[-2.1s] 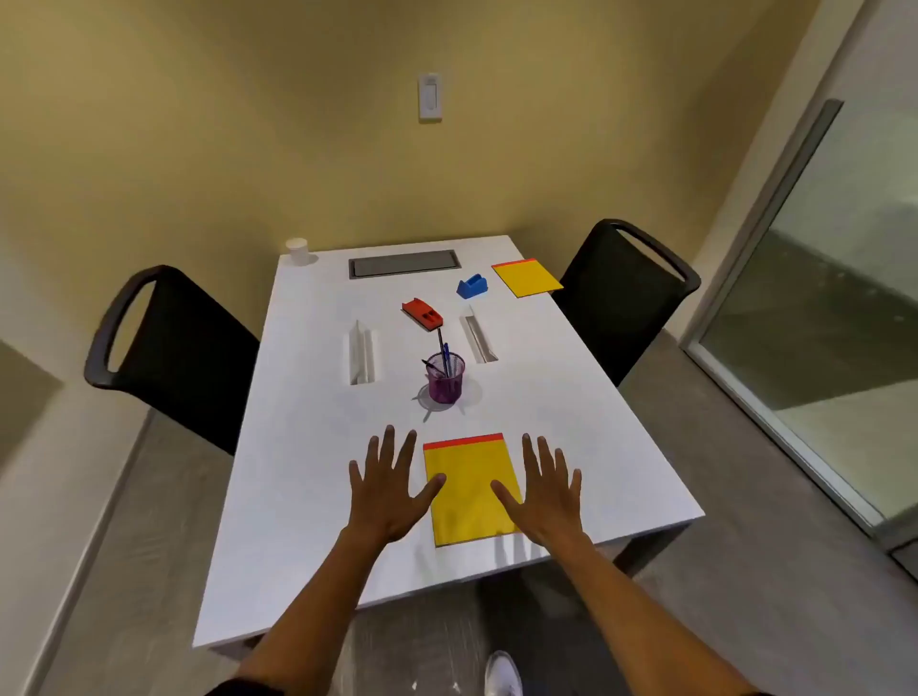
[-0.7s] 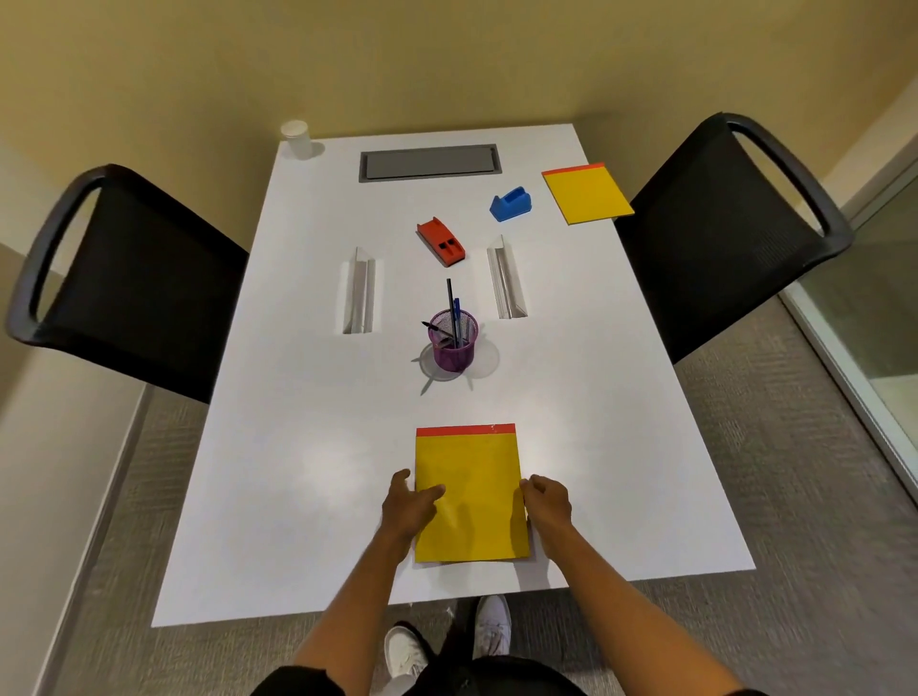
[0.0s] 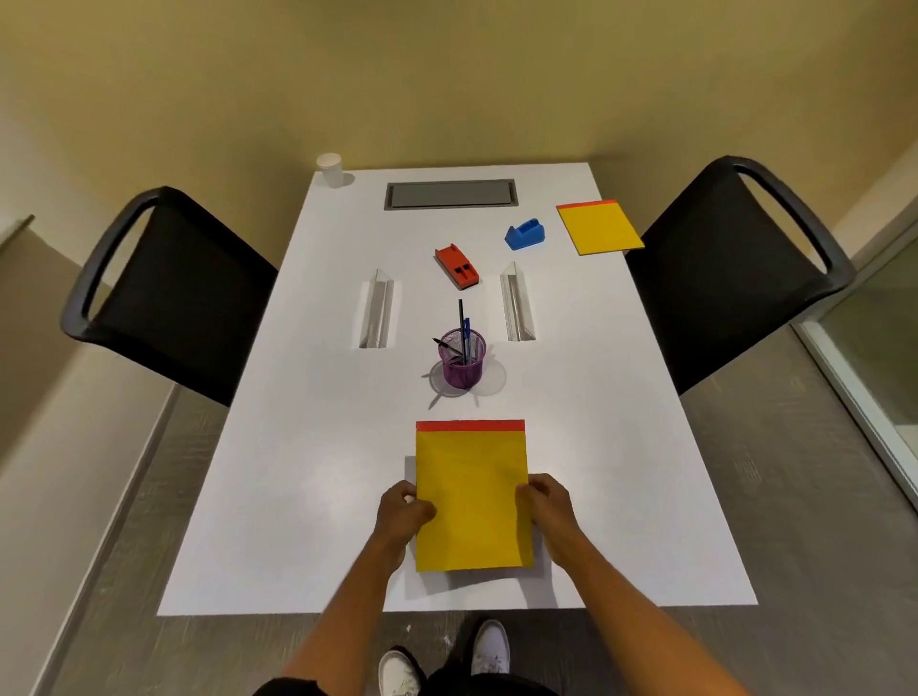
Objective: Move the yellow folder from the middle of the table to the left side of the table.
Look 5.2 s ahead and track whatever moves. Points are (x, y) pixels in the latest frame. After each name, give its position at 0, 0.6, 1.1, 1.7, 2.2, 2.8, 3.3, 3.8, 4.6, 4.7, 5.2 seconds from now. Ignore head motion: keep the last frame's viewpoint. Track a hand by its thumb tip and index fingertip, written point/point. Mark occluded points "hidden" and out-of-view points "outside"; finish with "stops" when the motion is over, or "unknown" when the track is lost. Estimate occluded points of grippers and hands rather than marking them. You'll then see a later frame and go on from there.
yellow folder with red strip: (472, 495) (430, 491) (288, 538) (7, 688) outside outside outside (17, 207) (190, 134) (211, 136) (307, 147)
left hand: (431, 515)/(427, 505) (372, 509)/(368, 489) (214, 583)/(211, 558) outside outside outside outside outside (153, 123)/(163, 121) (178, 123)/(188, 122) (283, 133)/(283, 127)
right hand: (523, 488)/(518, 484) (472, 470)/(475, 454) (333, 501)/(327, 492) (56, 637)/(65, 612) outside outside (12, 291)/(17, 285) (44, 199)/(54, 194) (203, 129)/(210, 124) (222, 135)/(226, 127) (321, 142)/(334, 143)

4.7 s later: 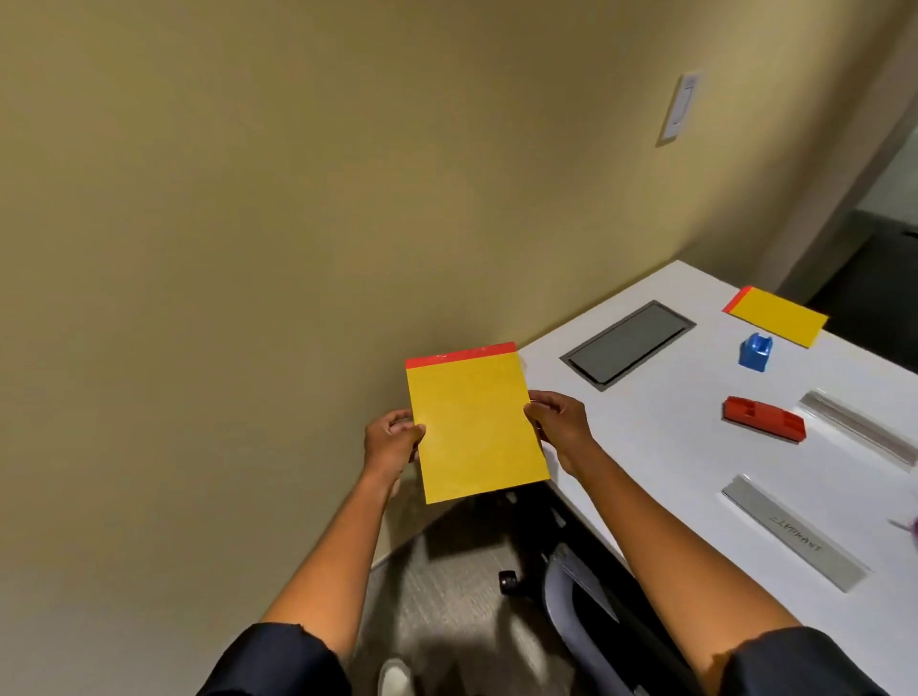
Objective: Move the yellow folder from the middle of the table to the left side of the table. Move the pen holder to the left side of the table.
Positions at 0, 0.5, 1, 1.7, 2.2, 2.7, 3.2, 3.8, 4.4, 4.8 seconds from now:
yellow folder with red strip: (475, 422) (578, 386) (596, 371) (586, 379) (575, 373) (573, 369) (575, 364) stops
left hand: (420, 430)/(416, 418) (529, 366)/(527, 358) (559, 354)/(562, 346) (568, 349)/(553, 349) (553, 311)/(540, 303) (553, 298)/(542, 297) (566, 296)/(554, 293) (637, 355)/(622, 326) (747, 474)/(751, 423) outside
right hand: (529, 416)/(520, 400) (622, 359)/(624, 351) (623, 372)/(621, 379) (616, 368)/(627, 369) (605, 372)/(614, 371) (602, 371)/(616, 375) (607, 359)/(629, 358) (675, 375)/(725, 358) (806, 498)/outside outside

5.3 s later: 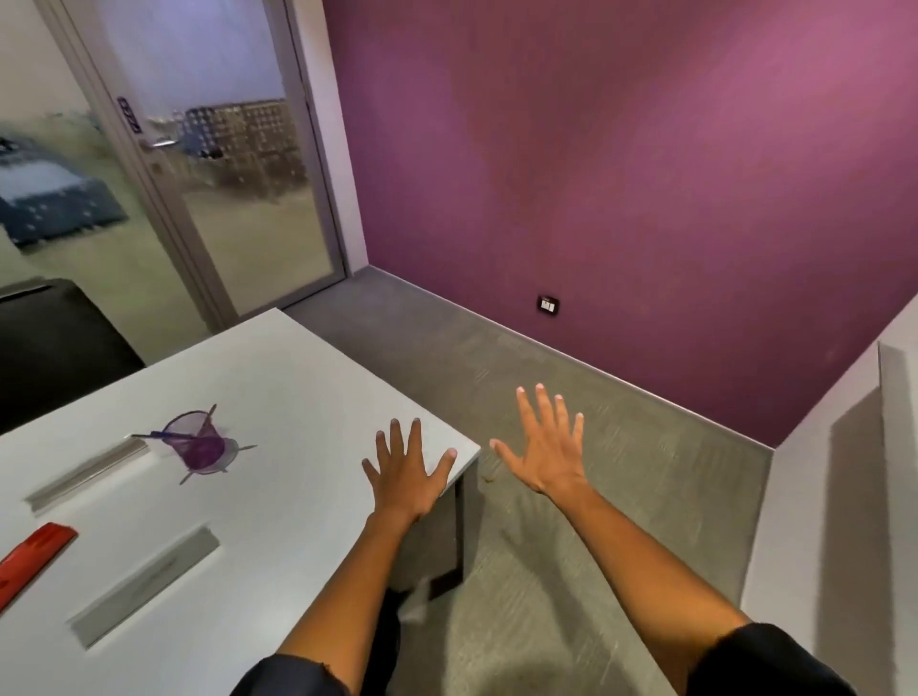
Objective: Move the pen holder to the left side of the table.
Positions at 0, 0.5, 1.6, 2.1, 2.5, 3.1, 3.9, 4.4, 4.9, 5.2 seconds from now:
purple mesh pen holder with pens: (195, 441) (195, 441) (195, 441) (195, 441) (195, 441) (196, 439) (228, 408) (271, 397) (238, 455) (156, 577)
left hand: (452, 451)/(416, 418) (469, 386)/(435, 368) (322, 373)/(278, 385) (276, 399)/(228, 420) (230, 436)/(185, 453) (199, 436)/(176, 443) (239, 409)/(213, 409) (288, 398)/(258, 398) (271, 452)/(229, 458) (189, 597)/(106, 630)
right hand: (494, 438)/(526, 389) (500, 374)/(521, 336) (328, 349)/(315, 318) (279, 385)/(261, 353) (238, 420)/(228, 388) (201, 440)/(192, 424) (240, 408)/(225, 389) (299, 395)/(264, 377) (287, 450)/(227, 435) (213, 580)/(135, 553)

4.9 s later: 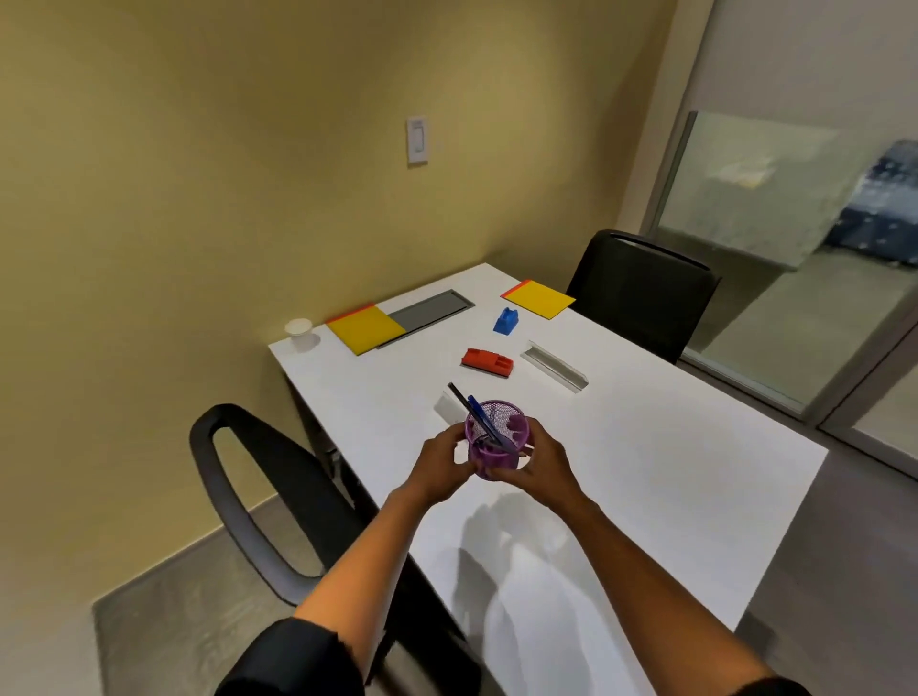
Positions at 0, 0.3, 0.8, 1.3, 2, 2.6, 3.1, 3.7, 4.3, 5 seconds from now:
purple mesh pen holder with pens: (496, 436) (390, 408) (311, 372) (302, 329) (336, 305) (346, 274) (390, 279) (411, 284) stops
left hand: (487, 459)/(482, 427) (366, 427)/(361, 392) (217, 386)/(210, 351) (221, 343)/(219, 317) (281, 303)/(287, 282) (310, 294)/(321, 278) (346, 287)/(354, 271) (373, 299)/(380, 284) (376, 300)/(382, 283) (365, 290)/(374, 273)
right hand: (482, 471)/(507, 420) (365, 436)/(402, 389) (282, 390)/(326, 360) (280, 340)/(314, 321) (311, 309)/(342, 301) (329, 275)/(344, 264) (371, 275)/(396, 273) (395, 279)/(419, 279) (397, 279)/(422, 280) (387, 288)/(417, 283)

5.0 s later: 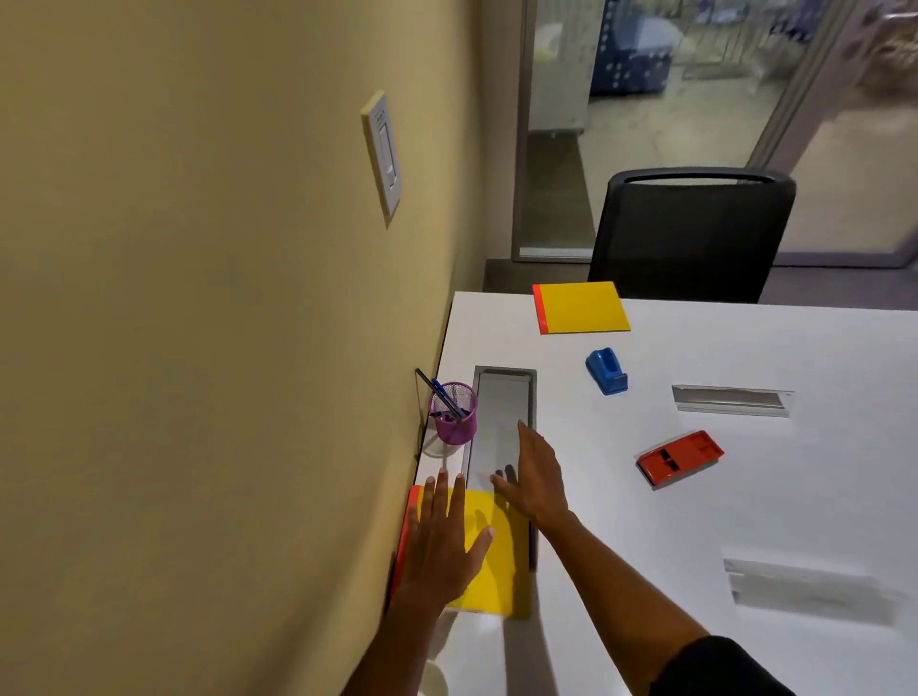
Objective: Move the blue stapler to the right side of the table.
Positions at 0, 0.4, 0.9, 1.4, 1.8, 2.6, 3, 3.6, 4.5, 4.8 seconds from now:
left hand: (492, 524)/(458, 471) (553, 624)/(512, 541) outside outside unknown
right hand: (486, 473)/(519, 424) (551, 549)/(600, 483) outside outside unknown

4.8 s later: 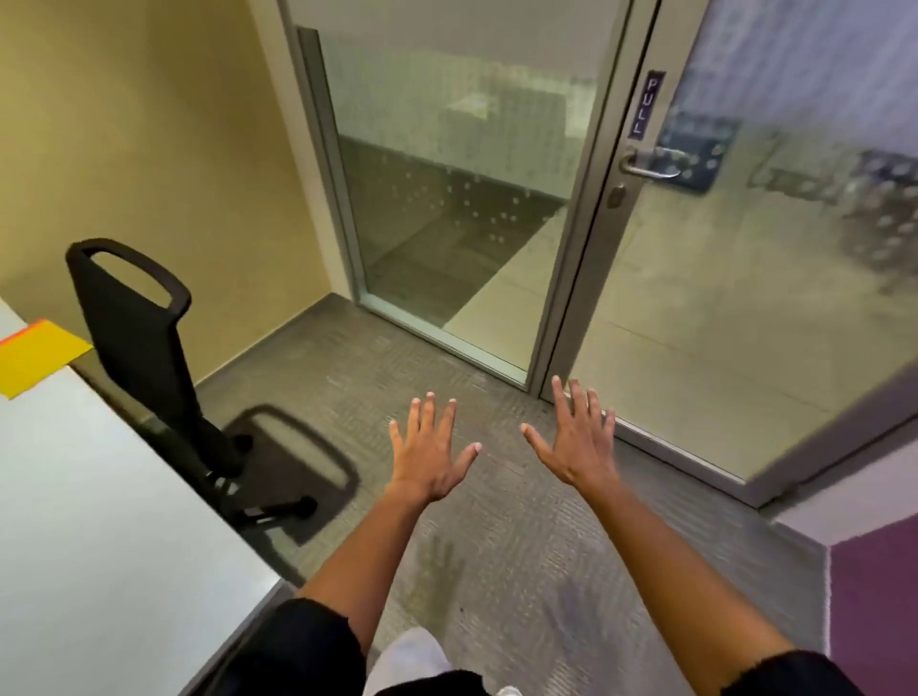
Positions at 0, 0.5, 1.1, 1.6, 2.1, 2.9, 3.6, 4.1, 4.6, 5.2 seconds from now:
left hand: (477, 440)/(448, 397) (397, 301)/(372, 285) (285, 215)/(258, 210) (174, 180)/(137, 177) (11, 210)/outside outside outside outside outside outside
right hand: (524, 423)/(559, 377) (419, 293)/(439, 263) (303, 212)/(309, 190) (194, 186)/(184, 165) (42, 212)/(14, 194) outside outside outside outside outside

